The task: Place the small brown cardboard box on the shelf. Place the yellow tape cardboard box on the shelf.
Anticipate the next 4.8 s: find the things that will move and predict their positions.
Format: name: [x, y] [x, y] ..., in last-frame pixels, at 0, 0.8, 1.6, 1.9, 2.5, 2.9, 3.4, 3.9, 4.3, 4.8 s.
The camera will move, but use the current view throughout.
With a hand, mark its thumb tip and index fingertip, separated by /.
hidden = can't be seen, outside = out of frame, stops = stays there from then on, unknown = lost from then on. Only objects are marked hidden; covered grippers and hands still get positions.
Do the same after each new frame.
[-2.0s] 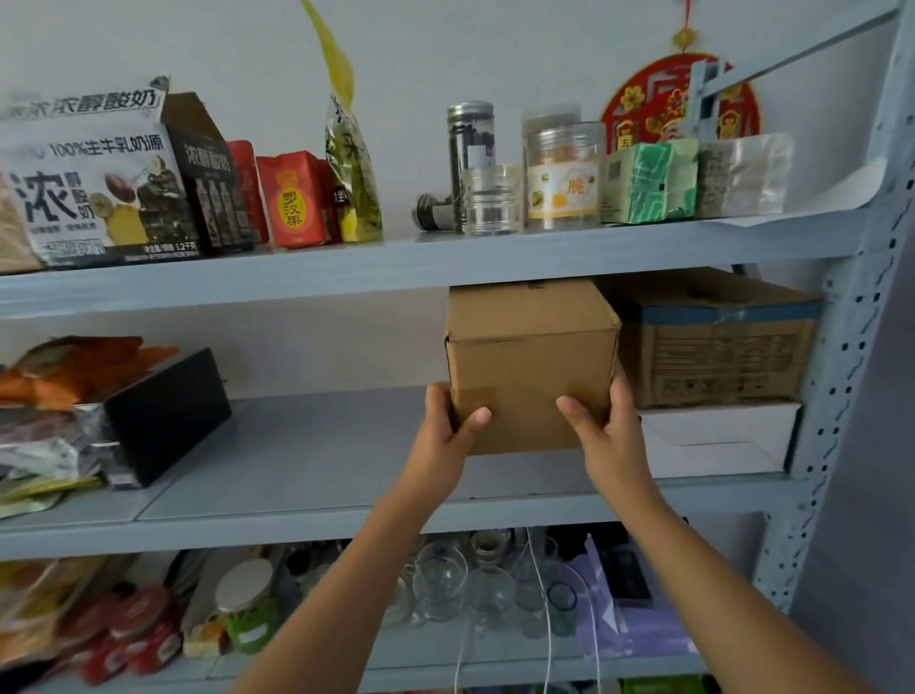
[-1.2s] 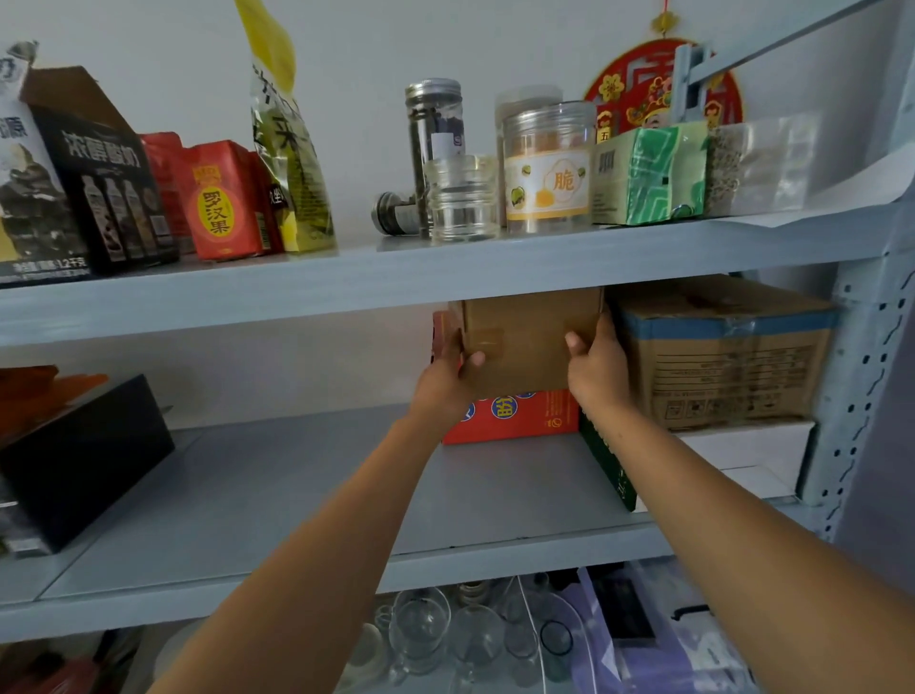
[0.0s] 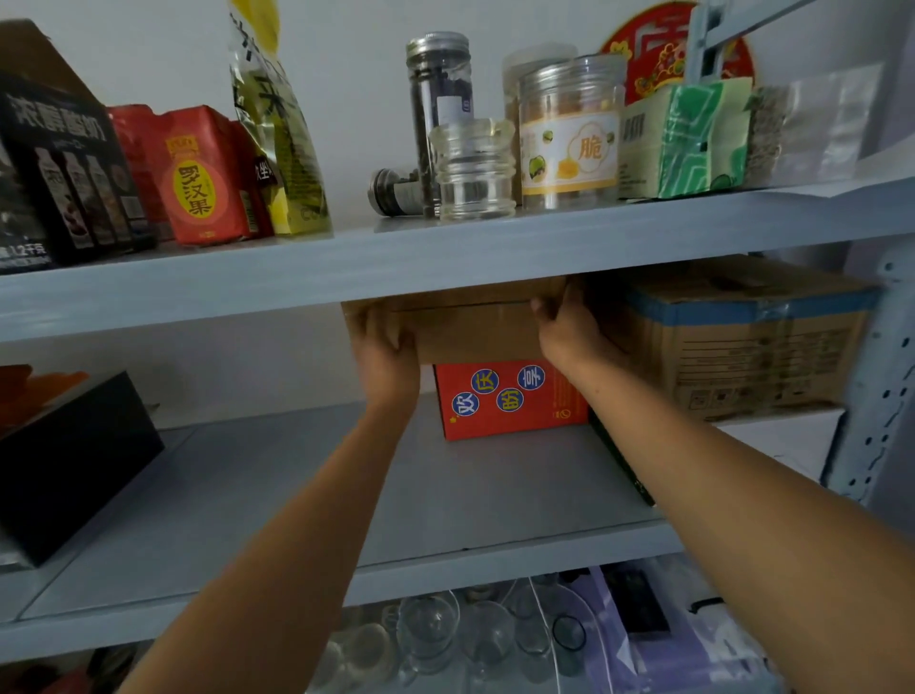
small plain brown cardboard box: [465, 323] [486, 319] [488, 310] stops
left hand: [406, 328]/[390, 302] [431, 339]/[445, 358] [506, 388]/[492, 379] [608, 480]/[585, 448] outside outside unknown
right hand: [540, 297]/[571, 278] [535, 332]/[563, 295] [571, 358]/[578, 337] [689, 462]/[675, 430] outside unknown

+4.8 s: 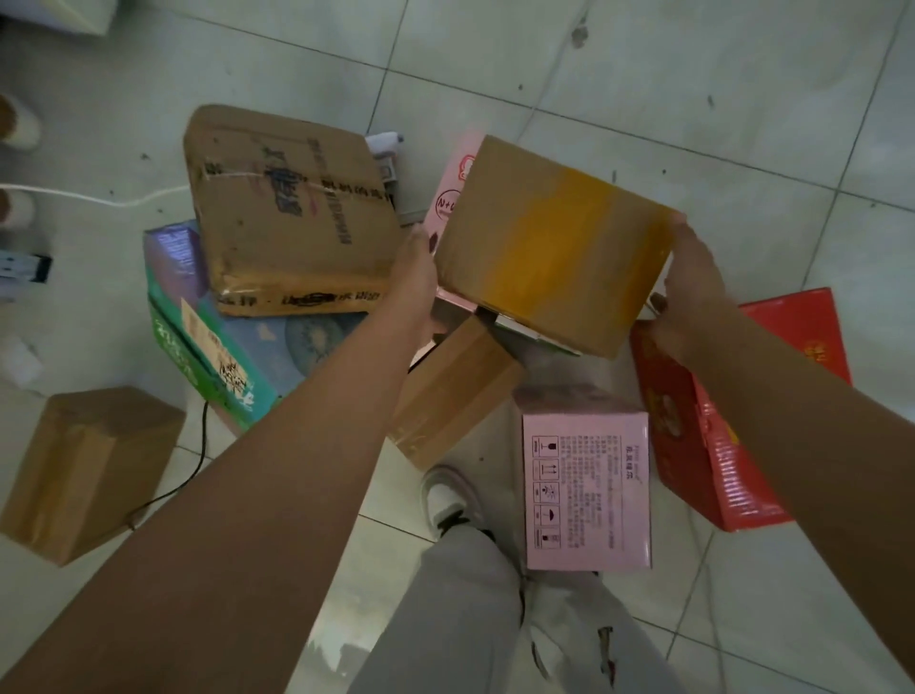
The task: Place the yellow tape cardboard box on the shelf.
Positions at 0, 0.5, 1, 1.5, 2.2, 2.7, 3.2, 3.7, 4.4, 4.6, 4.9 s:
cardboard box with yellow tape: [555, 246] [550, 212] hidden hidden hidden hidden hidden hidden hidden hidden hidden
left hand: [423, 229]/[455, 246] [393, 228]/[427, 237] unknown
right hand: [672, 210]/[680, 243] [707, 111]/[657, 160] unknown

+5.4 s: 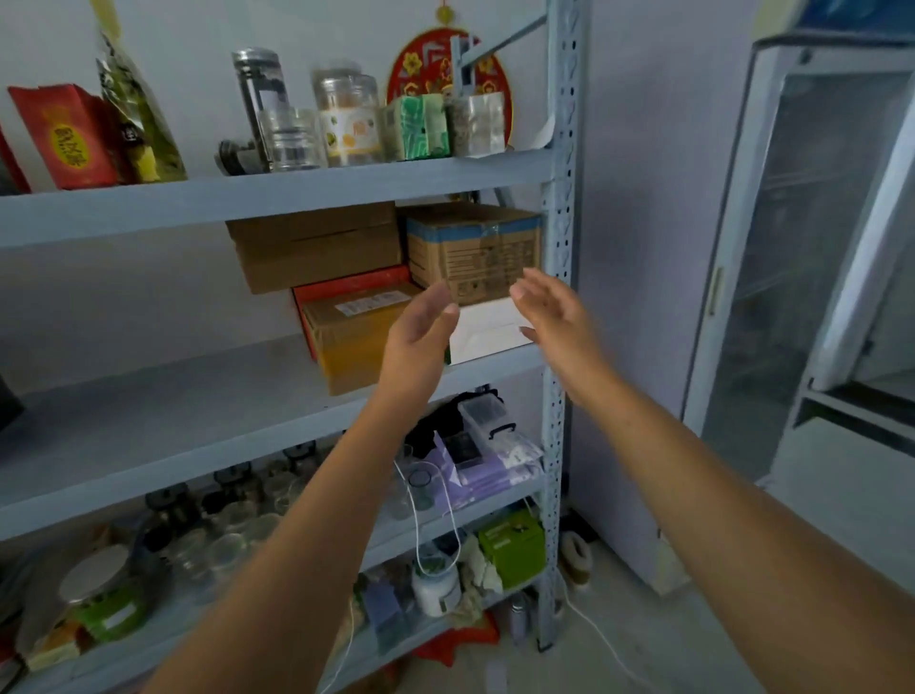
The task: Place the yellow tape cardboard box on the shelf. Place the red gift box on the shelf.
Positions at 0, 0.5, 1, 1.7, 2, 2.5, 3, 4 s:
left hand: [456, 306]/[449, 282] [797, 384]/[768, 352] outside unknown
right hand: [510, 285]/[519, 267] [903, 366]/[885, 337] outside unknown

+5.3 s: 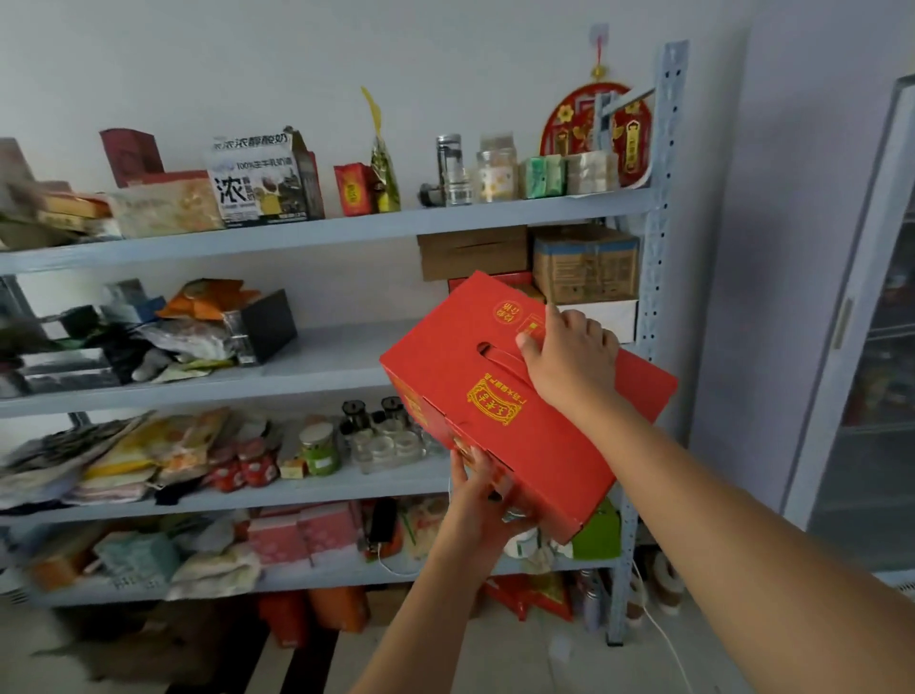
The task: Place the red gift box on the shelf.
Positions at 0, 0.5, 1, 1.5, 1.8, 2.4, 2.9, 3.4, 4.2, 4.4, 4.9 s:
red gift box with handle: [518, 401] [403, 372] [376, 333] [391, 327] [391, 312] [389, 299] [389, 296] [387, 294] [393, 301] [393, 301] hidden
left hand: [495, 446]/[479, 432] [389, 399]/[383, 402] [361, 345]/[360, 356] [374, 335]/[356, 294] [378, 319]/[362, 297] [371, 302]/[355, 285] [374, 299]/[361, 284] [373, 296]/[362, 282] [449, 313]/[453, 306] [482, 337]/[487, 330] [568, 438]/[574, 433]
right hand: [525, 330]/[553, 303] [399, 312]/[423, 290] [376, 288]/[394, 273] [394, 284]/[401, 283] [376, 291]/[384, 296] [386, 295]/[391, 280] [385, 294]/[392, 277] [385, 291]/[392, 270] [462, 307]/[468, 302] [503, 329]/[511, 325] [599, 444]/[607, 445]

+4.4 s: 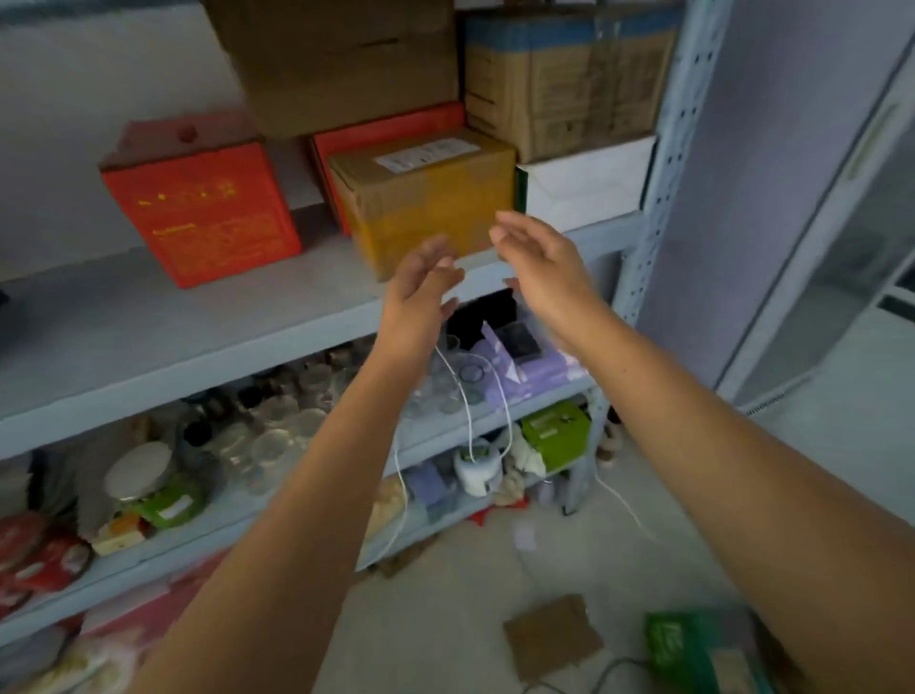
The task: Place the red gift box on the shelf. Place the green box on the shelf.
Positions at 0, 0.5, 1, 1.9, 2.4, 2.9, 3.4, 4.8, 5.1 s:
green kiwi fruit box: [703, 654] [703, 654] [703, 654] [703, 654] [711, 662] [697, 617] [800, 484] [476, 350] [205, 379]
left hand: [447, 255]/[449, 235] [623, 405]/[628, 391] [731, 488]/[736, 478] [690, 659]/[684, 657] [689, 670]/[666, 691] [662, 620]/[645, 623] [752, 468]/[707, 458] [290, 441]/[191, 334] outside
right hand: [493, 231]/[494, 216] [690, 411]/[686, 401] [826, 488]/[817, 482] [764, 663]/[768, 683] [745, 688]/outside [739, 643]/[742, 644] [875, 505]/[867, 505] [693, 327]/[629, 262] [323, 346]/[347, 289]

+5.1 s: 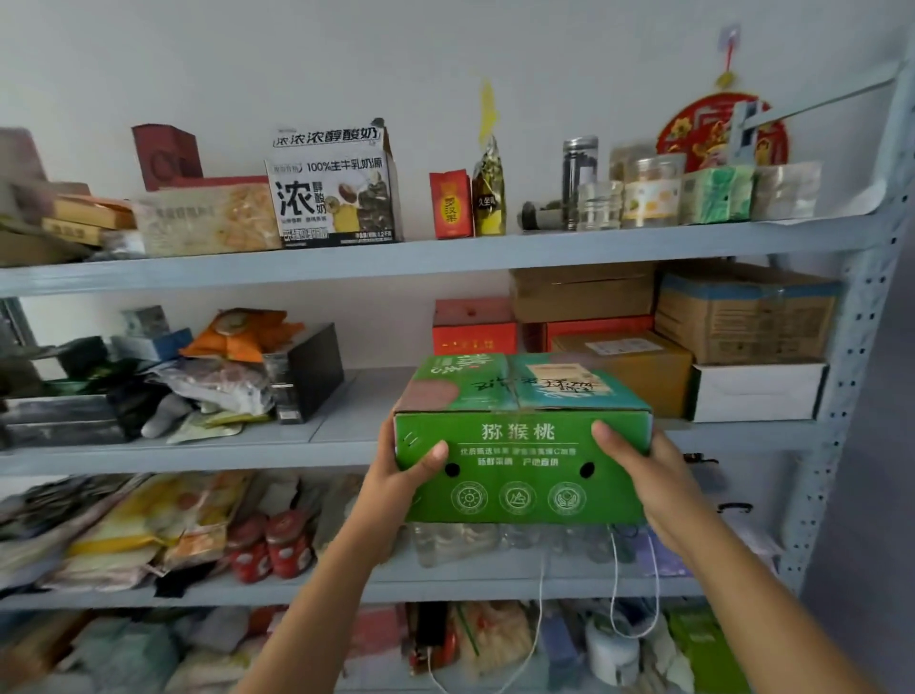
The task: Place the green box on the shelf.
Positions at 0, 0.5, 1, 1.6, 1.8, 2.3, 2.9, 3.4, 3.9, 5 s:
green kiwi fruit box: [522, 436] [444, 352] [429, 331] [446, 305] [449, 302] [453, 301] [455, 298] [455, 298] [455, 298] hidden
left hand: [444, 450]/[425, 410] [383, 388]/[361, 357] [382, 366]/[354, 331] [407, 291]/[391, 287] [412, 290]/[406, 285] [426, 301]/[405, 288] [434, 318]/[445, 329] [460, 324]/[456, 327] [531, 360]/[519, 344] outside
right hand: [594, 431]/[596, 413] [501, 348]/[510, 319] [478, 351]/[497, 298] [502, 305]/[508, 274] [480, 326]/[472, 296] [482, 323]/[488, 291] [483, 341]/[493, 310] [488, 320]/[506, 301] [572, 347]/[585, 320] outside

